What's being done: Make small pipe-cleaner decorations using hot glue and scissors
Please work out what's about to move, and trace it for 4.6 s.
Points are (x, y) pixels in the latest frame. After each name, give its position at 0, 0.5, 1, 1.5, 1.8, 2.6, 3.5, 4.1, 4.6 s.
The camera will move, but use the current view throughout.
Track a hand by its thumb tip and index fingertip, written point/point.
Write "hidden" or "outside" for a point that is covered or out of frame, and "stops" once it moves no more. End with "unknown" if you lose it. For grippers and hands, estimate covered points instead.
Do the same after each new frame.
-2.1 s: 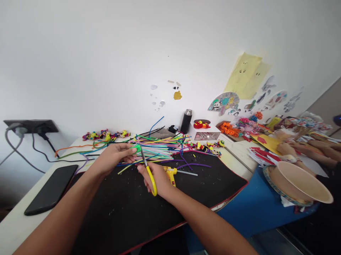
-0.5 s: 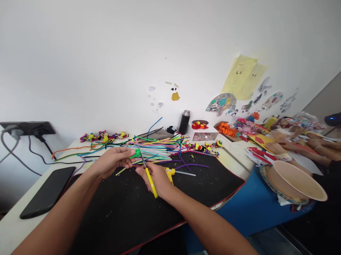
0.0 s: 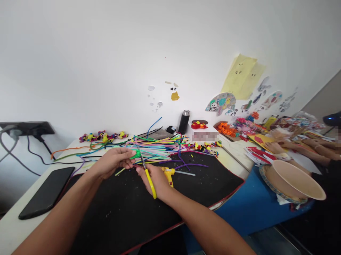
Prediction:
scissors with red and yellow handles: (147, 170) (145, 171) (140, 181) stops
small green pipe-cleaner decoration: (137, 154) (138, 155) (133, 146) stops
left hand: (139, 154)/(134, 159) (141, 155)/(135, 160) (134, 148)/(132, 151) (135, 150)/(134, 150) (134, 149)/(134, 150) (135, 153)/(133, 147) (138, 151)/(136, 152) (137, 150)/(135, 152) (137, 149)/(135, 147)
right hand: (136, 170)/(140, 176) (133, 169)/(137, 176) (132, 179)/(132, 187) stops

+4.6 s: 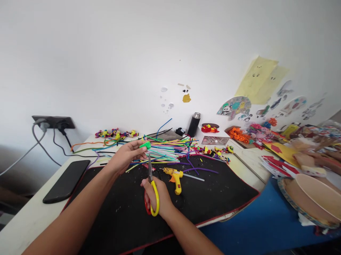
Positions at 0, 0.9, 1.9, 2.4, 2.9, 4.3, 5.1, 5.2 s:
scissors with red and yellow handles: (151, 181) (151, 182) (130, 189) (121, 196) (123, 193) stops
small green pipe-cleaner decoration: (147, 145) (146, 143) (138, 141) (139, 140) (148, 149) (148, 147) (152, 149) (153, 150)
left hand: (149, 148)/(147, 146) (148, 145)/(146, 147) (142, 144)/(142, 144) (144, 145)/(142, 145) (152, 153)/(148, 148) (151, 150)/(149, 146) (156, 150)/(151, 149) (156, 150)/(151, 150)
right hand: (143, 179)/(142, 187) (142, 178)/(142, 186) (115, 200)/(130, 194) (120, 192)/(125, 187) (157, 151)/(155, 157) (151, 144)/(151, 148) (154, 145)/(153, 149) (154, 145)/(153, 149)

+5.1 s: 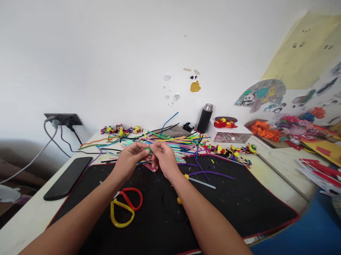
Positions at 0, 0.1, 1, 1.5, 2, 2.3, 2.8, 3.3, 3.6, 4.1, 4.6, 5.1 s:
left hand: (152, 151)/(149, 149) (153, 151)/(149, 149) (153, 152)/(150, 153) (155, 154)/(154, 150) (152, 150)/(149, 149) (153, 152)/(150, 153) (151, 147)/(150, 153) (156, 153)/(152, 150) (156, 155)/(153, 153) (157, 156)/(155, 156) (157, 156)/(156, 152) (158, 158)/(155, 157)
right hand: (151, 145)/(151, 148) (151, 145)/(152, 149) (152, 146)/(155, 152) (155, 145)/(157, 151) (152, 148)/(152, 151) (152, 149)/(154, 154) (153, 148)/(154, 149) (155, 146)/(156, 150) (154, 147)/(154, 149) (155, 146)/(156, 150) stops

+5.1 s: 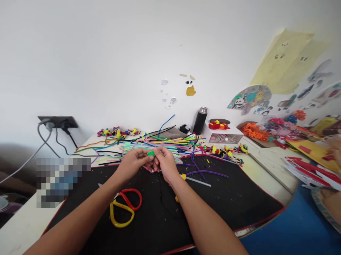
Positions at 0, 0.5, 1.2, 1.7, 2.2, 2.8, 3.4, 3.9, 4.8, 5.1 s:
left hand: (157, 158)/(154, 158) (156, 156)/(153, 158) (154, 155)/(148, 153) (155, 155)/(149, 154) (154, 155)/(148, 152) (154, 153)/(146, 152) (152, 151)/(146, 150) (153, 153)/(151, 148) (152, 150)/(152, 149) (150, 148)/(150, 146)

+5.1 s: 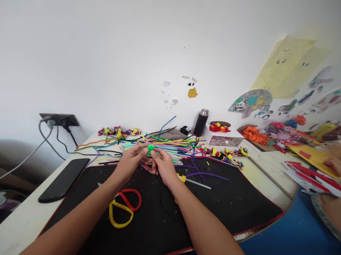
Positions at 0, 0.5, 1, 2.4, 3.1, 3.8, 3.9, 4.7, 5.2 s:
small green pipe-cleaner decoration: (150, 149) (149, 149) (149, 149) (149, 152) (150, 151) (151, 151) (150, 152) (147, 149) (132, 136)
left hand: (151, 150)/(151, 147) (153, 153)/(153, 152) (153, 153)/(152, 152) (155, 155)/(150, 154) (154, 153)/(150, 154) (155, 154)/(151, 153) (155, 155)/(151, 153) (152, 152)/(146, 148) (136, 139)/(132, 136)
right hand: (152, 151)/(150, 152) (150, 153)/(147, 152) (149, 153)/(147, 153) (154, 150)/(153, 156) (155, 148)/(155, 156) (157, 147)/(155, 157) (156, 148)/(155, 157) (160, 146)/(152, 152) (113, 193)/(117, 186)

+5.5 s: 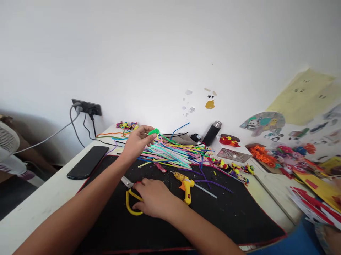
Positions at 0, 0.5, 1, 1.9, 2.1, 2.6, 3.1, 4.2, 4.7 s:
scissors with red and yellow handles: (131, 186) (135, 186) (137, 188) (162, 155) (162, 158) (165, 158) (165, 160) stops
small green pipe-cleaner decoration: (155, 132) (151, 129) (152, 130) (159, 137) (160, 139) (158, 139) (160, 139) stops
left hand: (159, 135)/(153, 132) (155, 132)/(151, 129) (156, 132)/(152, 130) (161, 138)/(156, 138) (164, 142)/(159, 139) (161, 141)/(158, 137) (163, 143)/(159, 139) (166, 144)/(161, 142) (166, 145)/(159, 143)
right hand: (132, 208)/(135, 190) (139, 203)/(137, 191) (136, 195)/(140, 185) (163, 154)/(153, 157) (166, 156)/(154, 159) (168, 156)/(155, 157) (164, 157)/(156, 162) (160, 160)/(156, 164) (156, 161)/(155, 163)

